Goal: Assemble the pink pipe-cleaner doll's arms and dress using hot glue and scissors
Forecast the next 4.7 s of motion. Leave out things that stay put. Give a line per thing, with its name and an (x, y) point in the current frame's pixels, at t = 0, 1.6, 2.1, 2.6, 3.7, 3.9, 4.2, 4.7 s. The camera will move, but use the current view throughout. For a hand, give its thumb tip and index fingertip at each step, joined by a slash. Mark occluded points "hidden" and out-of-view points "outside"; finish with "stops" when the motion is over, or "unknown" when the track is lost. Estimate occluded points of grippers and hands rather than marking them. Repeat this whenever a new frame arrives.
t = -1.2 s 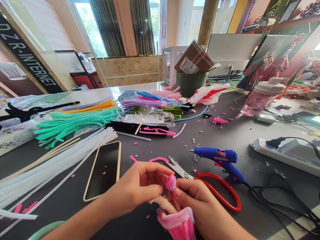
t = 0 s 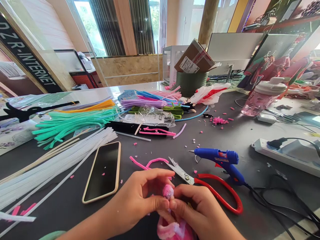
pink pipe-cleaner doll: (173, 222) (169, 200) (154, 202) (173, 217) (170, 204) (170, 211) (166, 222) (170, 219)
left hand: (175, 206)/(178, 182) (169, 203)/(168, 197) (177, 205)/(179, 214) (174, 209)/(180, 220) (167, 207)/(173, 185) (162, 195)/(173, 185) (169, 194)/(171, 194) (171, 189)/(171, 193)
right hand: (164, 204)/(171, 219) (172, 201)/(165, 202) (173, 211)/(156, 198) (172, 216)/(169, 221) (196, 158)/(191, 160) (214, 147)/(210, 146) (218, 126)/(214, 125) (257, 180)/(232, 154)

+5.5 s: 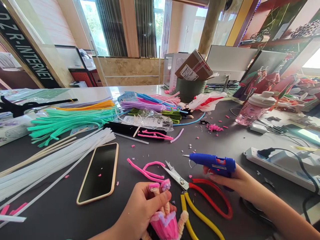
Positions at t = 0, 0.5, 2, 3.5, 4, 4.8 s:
blue hot glue gun: (217, 164) (218, 179) (209, 181) (211, 183) (210, 182) (210, 180)
left hand: (175, 190)/(166, 202) (174, 184)/(165, 200) (174, 187)/(164, 202) (175, 192)/(170, 203) (175, 192)/(171, 198) (172, 191)/(169, 196)
right hand: (208, 174)/(204, 170) (207, 189)/(206, 191) (199, 196)/(200, 192) (203, 198)/(208, 205) (203, 196)/(205, 200) (203, 194)/(203, 198)

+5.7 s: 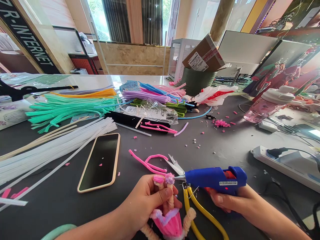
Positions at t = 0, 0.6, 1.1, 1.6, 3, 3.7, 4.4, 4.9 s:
pink pipe-cleaner doll: (168, 219) (168, 220) (167, 223) stops
blue hot glue gun: (219, 180) (220, 179) (223, 187) (222, 188) (225, 190) (225, 192) (226, 193) (219, 185)
left hand: (177, 187)/(173, 192) (176, 189)/(174, 193) (182, 196)/(169, 203) (182, 197)/(168, 212) (179, 193)/(169, 207) (179, 195)/(168, 209) stops
right hand: (211, 195)/(209, 196) (212, 193)/(211, 198) (211, 204)/(211, 206) (210, 205)/(212, 207) (210, 204)/(204, 194) (214, 205)/(203, 189) (213, 210)/(206, 194) (207, 199)/(209, 205)

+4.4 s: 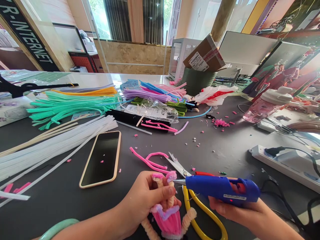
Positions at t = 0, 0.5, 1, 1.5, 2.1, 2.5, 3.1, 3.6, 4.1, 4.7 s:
pink pipe-cleaner doll: (167, 216) (167, 217) (169, 218) stops
blue hot glue gun: (226, 189) (220, 181) (221, 182) (222, 178) (228, 181) (235, 182) (231, 177) (238, 179) (241, 180) (234, 183)
left hand: (180, 190)/(169, 203) (181, 191)/(170, 203) (182, 187)/(170, 205) (179, 187)/(173, 193) (178, 187)/(173, 189) (177, 186)/(172, 188) (178, 188)/(179, 189) (178, 193)/(180, 190) (183, 197)/(175, 201) (180, 187)/(172, 189)
right hand: (212, 203)/(205, 190) (206, 194)/(208, 200) (210, 199)/(209, 206) (216, 192)/(208, 199) (217, 197)/(212, 201) (222, 200)/(213, 203) (221, 192)/(216, 204) (229, 199)/(222, 211) (230, 200)/(224, 214) (221, 200)/(215, 207)

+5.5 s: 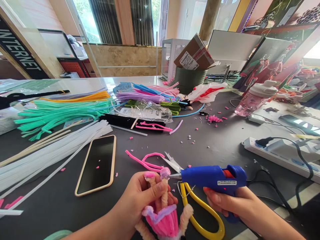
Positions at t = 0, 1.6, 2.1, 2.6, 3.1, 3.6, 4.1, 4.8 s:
pink pipe-cleaner doll: (162, 217) (162, 217) (161, 212) (158, 214) (153, 219) (148, 221) (146, 215) (143, 219)
blue hot glue gun: (217, 180) (228, 148) (214, 134) stops
short lavender pipe cleaner: (178, 127) (178, 127) (178, 127) (178, 127) (178, 127) hidden hidden (150, 178)
left hand: (171, 182)/(167, 190) (170, 182)/(165, 186) (168, 179)/(163, 187) (166, 179)/(157, 197) (165, 185)/(156, 197) (159, 182)/(149, 206) (155, 174)/(145, 199) (155, 182)/(142, 203)
right hand: (207, 193)/(207, 200) (209, 156)/(211, 158) (204, 136)/(208, 142) (225, 151)/(238, 157) (171, 135)/(172, 128) (167, 132)/(168, 126) (172, 125)/(175, 123) (158, 177)/(158, 183)

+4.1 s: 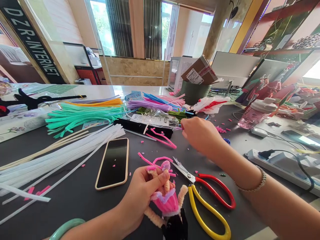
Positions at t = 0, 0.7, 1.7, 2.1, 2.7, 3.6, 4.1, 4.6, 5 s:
pink pipe-cleaner doll: (167, 201) (165, 203) (167, 203) (165, 203) (166, 204) (168, 213) (169, 216) (168, 215) (167, 206)
short lavender pipe cleaner: hidden (168, 172) (171, 170) (171, 170) (174, 168) (180, 172) (182, 173) (181, 173) (187, 161)
left hand: (173, 169)/(164, 189) (174, 175)/(163, 191) (173, 169)/(168, 196) (171, 169)/(167, 188) (172, 171)/(168, 184) (169, 177)/(168, 188) (173, 182)/(173, 198) (171, 181)/(172, 193) (169, 172)/(169, 185)
right hand: (183, 131)/(184, 130) (177, 170)/(176, 176) (179, 167)/(181, 175) (178, 169)/(181, 176) (180, 165)/(182, 168) (181, 176)/(183, 170) (183, 174)/(184, 174) (183, 174)/(183, 172) (208, 159)/(206, 160)

